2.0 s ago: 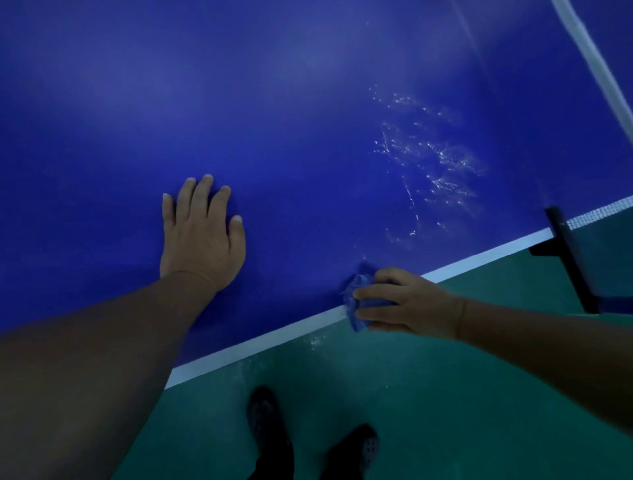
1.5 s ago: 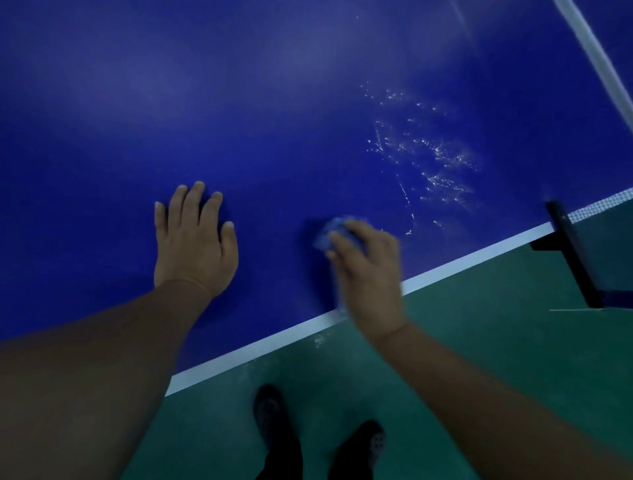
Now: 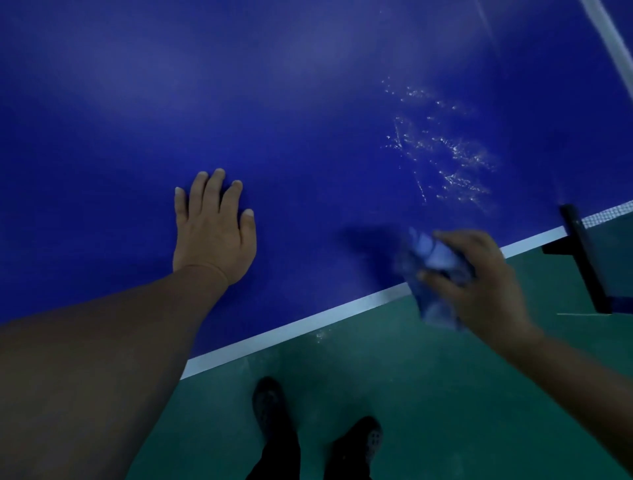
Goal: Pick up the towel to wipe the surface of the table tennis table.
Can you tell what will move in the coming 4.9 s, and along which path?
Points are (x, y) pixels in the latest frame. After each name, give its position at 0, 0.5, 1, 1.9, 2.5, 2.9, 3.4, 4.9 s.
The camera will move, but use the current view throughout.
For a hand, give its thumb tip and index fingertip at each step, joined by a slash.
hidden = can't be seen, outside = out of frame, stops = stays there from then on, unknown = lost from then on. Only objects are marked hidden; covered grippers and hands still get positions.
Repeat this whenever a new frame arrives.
blue towel: (432, 275) (352, 191) (319, 246) (330, 235) (321, 93) (324, 16) outside (387, 34)
left hand: (244, 209)/(230, 183) (244, 208)/(230, 182) (244, 208)/(231, 183) (246, 210)/(230, 185) (299, 128)/(278, 105) (304, 131)/(283, 113) (305, 136)/(283, 122) (307, 132)/(285, 117)
right hand: (421, 275)/(428, 245) (361, 187)/(375, 162) (321, 262)/(312, 240) (331, 250)/(329, 224) (326, 96)/(322, 70) (318, 12)/(325, 1) outside (388, 46)/(380, 33)

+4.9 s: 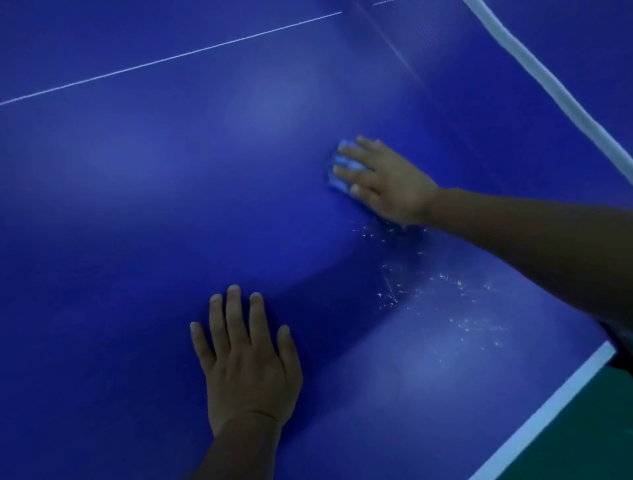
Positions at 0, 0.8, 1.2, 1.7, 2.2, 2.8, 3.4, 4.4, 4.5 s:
blue towel: (348, 168) (368, 261) (376, 320) (455, 409) (628, 450) (410, 310) (489, 267) (411, 327) (407, 389)
left hand: (282, 328)/(252, 299) (281, 324)/(249, 293) (280, 326)/(249, 295) (281, 334)/(256, 302) (311, 357)/(287, 317) (304, 351)/(285, 315) stops
right hand: (353, 182)/(339, 166) (383, 272)/(357, 265) (389, 340)/(369, 325) (459, 433)/(441, 407) (631, 444)/outside (404, 330)/(404, 302) (498, 281)/(496, 257) (413, 344)/(402, 332) (415, 407)/(402, 396)

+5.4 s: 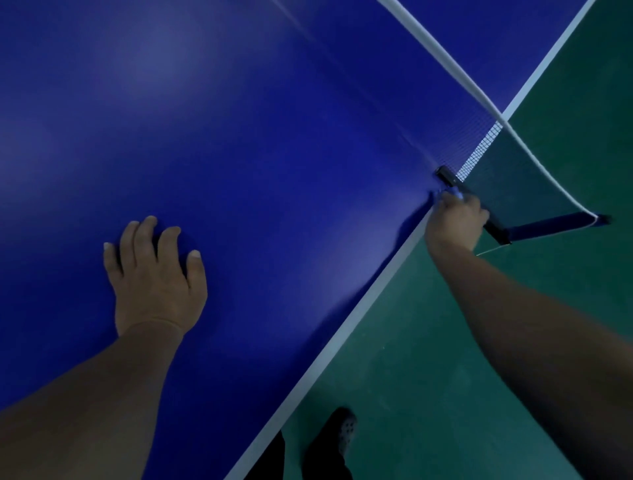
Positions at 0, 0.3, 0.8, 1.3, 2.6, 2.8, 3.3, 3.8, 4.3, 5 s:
blue towel: (450, 196) (411, 180) (368, 132) (317, 54) (157, 100) outside outside (197, 179) (281, 225) (274, 133)
left hand: (188, 253)/(166, 233) (189, 253)/(166, 234) (188, 254)/(167, 237) (142, 191)/(112, 187) (94, 143)/(63, 150) (94, 143)/(61, 150) (91, 141)/(58, 148) (85, 142)/(52, 140) (143, 243)/(111, 229) (258, 323)/(226, 311)
right hand: (453, 199)/(451, 197) (415, 189)/(415, 184) (374, 141)/(376, 124) (320, 60)/(327, 45) (163, 97)/(143, 104) outside outside (210, 174)/(187, 182) (291, 224)/(270, 233) (279, 134)/(266, 125)

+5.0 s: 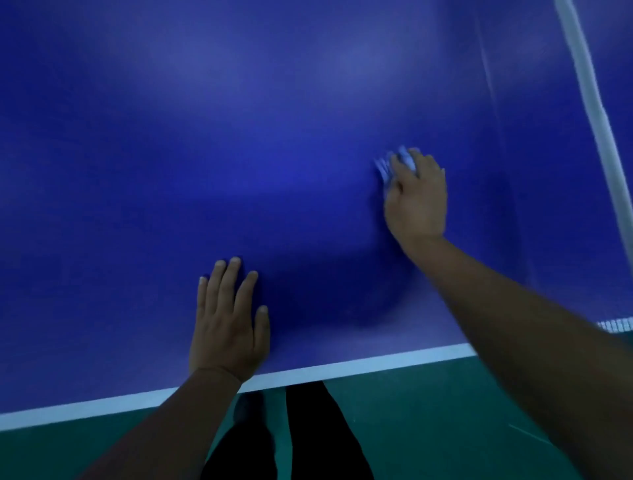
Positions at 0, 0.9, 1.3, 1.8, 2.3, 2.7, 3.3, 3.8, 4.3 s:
blue towel: (396, 167) (203, 301) (393, 278) (493, 300) (521, 343) (445, 176) (493, 226) (509, 303) (516, 319)
left hand: (262, 303)/(249, 274) (157, 362)/(145, 329) (260, 362)/(258, 330) (397, 344)/(385, 309) (403, 338)/(380, 308) (400, 338)/(378, 307) (399, 339)/(378, 306) (401, 339)/(381, 304) (405, 341)/(383, 303)
right hand: (399, 172)/(395, 157) (208, 320)/(192, 294) (391, 291)/(388, 274) (486, 318)/(495, 294) (515, 343)/(509, 330) (442, 189)/(443, 164) (487, 248)/(509, 215) (495, 322)/(527, 292) (513, 337)/(522, 309)

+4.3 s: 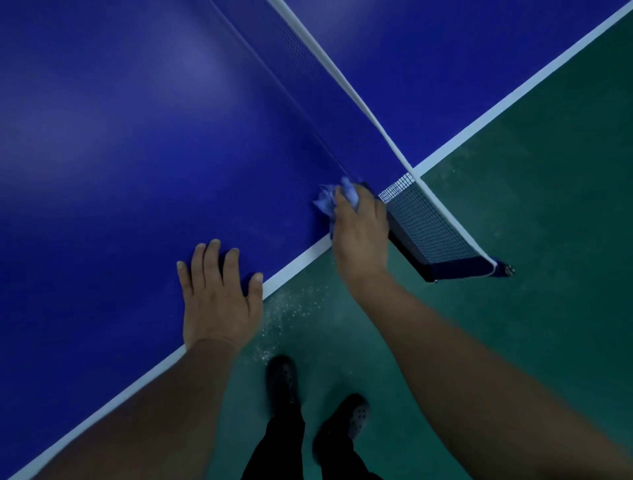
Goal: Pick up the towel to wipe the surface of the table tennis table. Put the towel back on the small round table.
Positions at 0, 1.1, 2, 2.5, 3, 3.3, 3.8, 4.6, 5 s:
blue towel: (338, 201) outside outside outside outside outside outside outside outside
left hand: (253, 274)/(227, 255) outside outside outside outside outside outside outside outside
right hand: (344, 217)/(340, 190) outside outside outside outside outside outside outside outside

